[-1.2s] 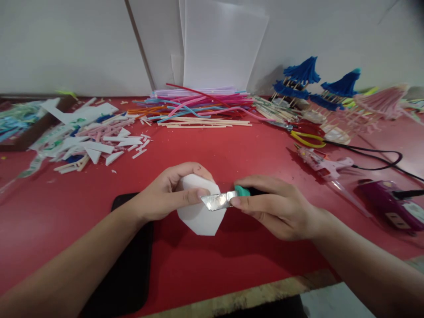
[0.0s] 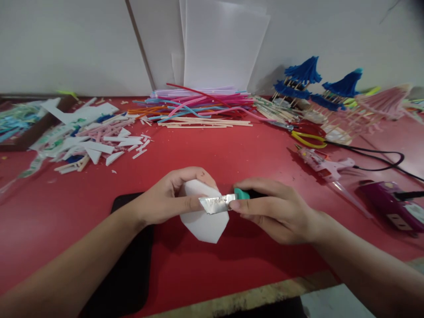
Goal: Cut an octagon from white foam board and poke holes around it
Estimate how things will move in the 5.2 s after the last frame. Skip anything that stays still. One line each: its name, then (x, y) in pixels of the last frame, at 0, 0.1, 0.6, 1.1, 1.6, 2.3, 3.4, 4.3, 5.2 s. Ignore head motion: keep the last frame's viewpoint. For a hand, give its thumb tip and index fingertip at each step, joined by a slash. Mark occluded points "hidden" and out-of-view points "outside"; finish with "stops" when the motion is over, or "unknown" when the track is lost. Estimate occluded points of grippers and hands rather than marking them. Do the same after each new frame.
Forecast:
white foam board octagon: (202, 213) (202, 214) (203, 215) (200, 211) (199, 212) (206, 208) (205, 174) (209, 199) (198, 176)
green and black utility knife: (251, 194) (252, 195) (254, 192) (251, 189) (243, 189) (257, 171) (257, 171) (294, 178) (294, 178)
left hand: (213, 202)/(210, 196) (212, 203)/(209, 196) (216, 207)/(212, 200) (197, 189)/(212, 174) (210, 176)/(211, 180) (204, 224)/(210, 185) (195, 182)/(214, 179) (205, 197)/(219, 196) (192, 183)/(196, 189)
right hand: (250, 210)/(233, 208) (250, 210)/(233, 208) (251, 207)/(233, 207) (245, 194)/(238, 184) (239, 190)/(232, 187) (253, 172)/(249, 164) (252, 171)/(250, 164) (228, 162)/(222, 168) (222, 157)/(225, 177)

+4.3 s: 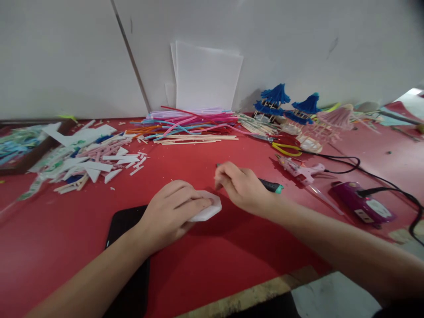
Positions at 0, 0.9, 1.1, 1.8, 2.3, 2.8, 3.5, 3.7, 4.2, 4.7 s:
white foam board octagon: (201, 206) (192, 187) (204, 180) (206, 179) (206, 174) (200, 203) (203, 203) (205, 206) (207, 215) (208, 217)
green and black utility knife: (264, 185) (264, 185) (264, 185) (264, 185) (264, 185) (246, 178) (247, 207) (244, 216) (241, 217) (242, 220)
left hand: (199, 206)/(211, 204) (187, 194)/(190, 199) (207, 214)/(181, 160) (192, 183)/(186, 165) (197, 187)/(191, 163) (181, 196)/(193, 179) (207, 228)/(218, 221) (207, 230)/(216, 213) (206, 229)/(215, 208) (204, 226)/(215, 208)
right hand: (217, 174)/(212, 180) (210, 171)/(214, 187) (219, 185)/(224, 192) (226, 184)/(224, 178) (227, 181)/(224, 180) (243, 176)/(232, 164) (236, 204)/(218, 189) (231, 211)/(215, 194) (228, 211)/(211, 201) (228, 213)/(211, 199)

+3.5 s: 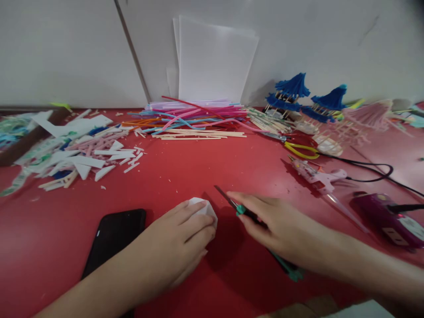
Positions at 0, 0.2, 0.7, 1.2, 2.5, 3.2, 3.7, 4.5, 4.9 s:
white foam board octagon: (203, 212) (205, 215) (207, 226) (209, 228) (208, 228) (208, 228) (204, 230) (195, 230) (195, 230)
green and black utility knife: (256, 221) (251, 231) (248, 232) (249, 236) (247, 233) (252, 240) (267, 257) (259, 201) (264, 197)
left hand: (207, 242)/(220, 233) (206, 244)/(218, 223) (205, 242)/(217, 217) (203, 239)/(217, 217) (203, 243)/(214, 220) (206, 243)/(216, 219) (215, 252)/(217, 217) (211, 196)/(211, 202) (145, 150)/(144, 155)
right hand: (242, 215)/(221, 195) (236, 223)/(217, 200) (233, 223)/(212, 208) (232, 225)/(213, 205) (228, 220)/(211, 206) (235, 230)/(216, 217) (252, 245)/(228, 226) (247, 181)/(233, 168) (253, 176)/(241, 163)

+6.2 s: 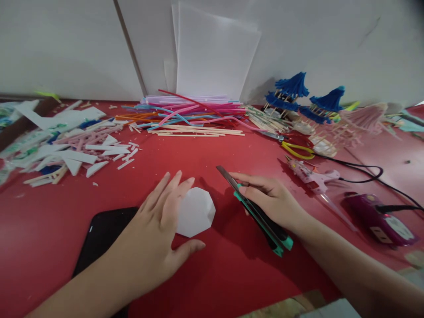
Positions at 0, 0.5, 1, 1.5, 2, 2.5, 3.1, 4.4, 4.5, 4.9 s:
white foam board octagon: (193, 212) (208, 213) (198, 219) (202, 223) stops
green and black utility knife: (256, 210) (255, 213) (250, 221) (249, 234) stops
left hand: (198, 234)/(189, 183) (197, 233)/(192, 183) (183, 245)/(207, 204) (208, 244)/(206, 213) (205, 234)/(208, 210) (202, 233)/(210, 212) (203, 234)/(210, 211) stops
right hand: (240, 189)/(226, 177) (238, 189)/(225, 181) (232, 196)/(221, 190) (226, 214)/(210, 199) (225, 217)/(207, 204) stops

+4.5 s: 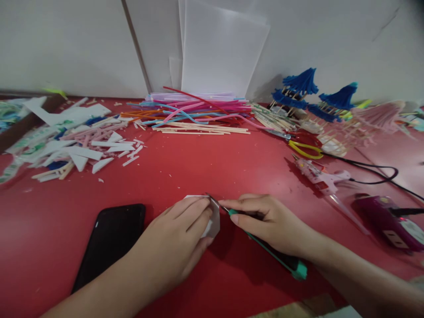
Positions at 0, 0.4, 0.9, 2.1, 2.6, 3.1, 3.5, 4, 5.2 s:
white foam board octagon: (209, 221) (209, 220) (210, 220) (211, 220) (210, 219) (209, 220) (208, 219) (197, 225) (197, 225)
green and black utility knife: (256, 233) (255, 233) (257, 235) (256, 232) (253, 222) (262, 232) (279, 247) (276, 201) (278, 193)
left hand: (209, 232)/(215, 209) (212, 233)/(216, 210) (211, 232)/(216, 212) (211, 232)/(215, 210) (211, 231)/(216, 210) (210, 231)/(216, 209) (209, 233)/(215, 208) (222, 198)/(222, 196) (147, 198)/(139, 177)
right hand: (232, 215)/(213, 203) (232, 213)/(213, 203) (234, 217)/(213, 205) (232, 216)/(211, 204) (236, 219)/(214, 205) (241, 225)/(220, 212) (258, 238)/(235, 224) (258, 183)/(245, 169) (264, 172)/(253, 160)

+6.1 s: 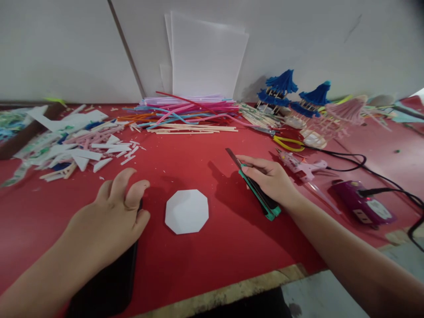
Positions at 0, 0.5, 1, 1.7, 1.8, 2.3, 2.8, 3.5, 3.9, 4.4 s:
white foam board octagon: (187, 211) (187, 211) (184, 197) (198, 212) (200, 205) (203, 185) (196, 185) (194, 174) (181, 173) (180, 167)
green and black utility knife: (255, 186) (255, 187) (252, 186) (244, 207) (246, 206) (243, 200) (254, 187) (250, 193) (247, 201) (249, 199)
left hand: (142, 203)/(146, 191) (197, 237)/(189, 181) (195, 218)/(178, 174) (196, 235)/(201, 195) (196, 230)/(194, 186) (190, 199)/(187, 177) (183, 187)/(177, 174) (183, 187)/(175, 170) (183, 190)/(175, 167) (180, 183)/(178, 172)
right hand: (242, 168)/(235, 160) (241, 170)/(234, 161) (240, 168)/(238, 172) (220, 209)/(228, 196) (222, 206)/(229, 193) (219, 199)/(231, 188) (233, 184)/(245, 175) (233, 178)/(238, 171) (227, 185)/(228, 176) (229, 182)/(230, 176)

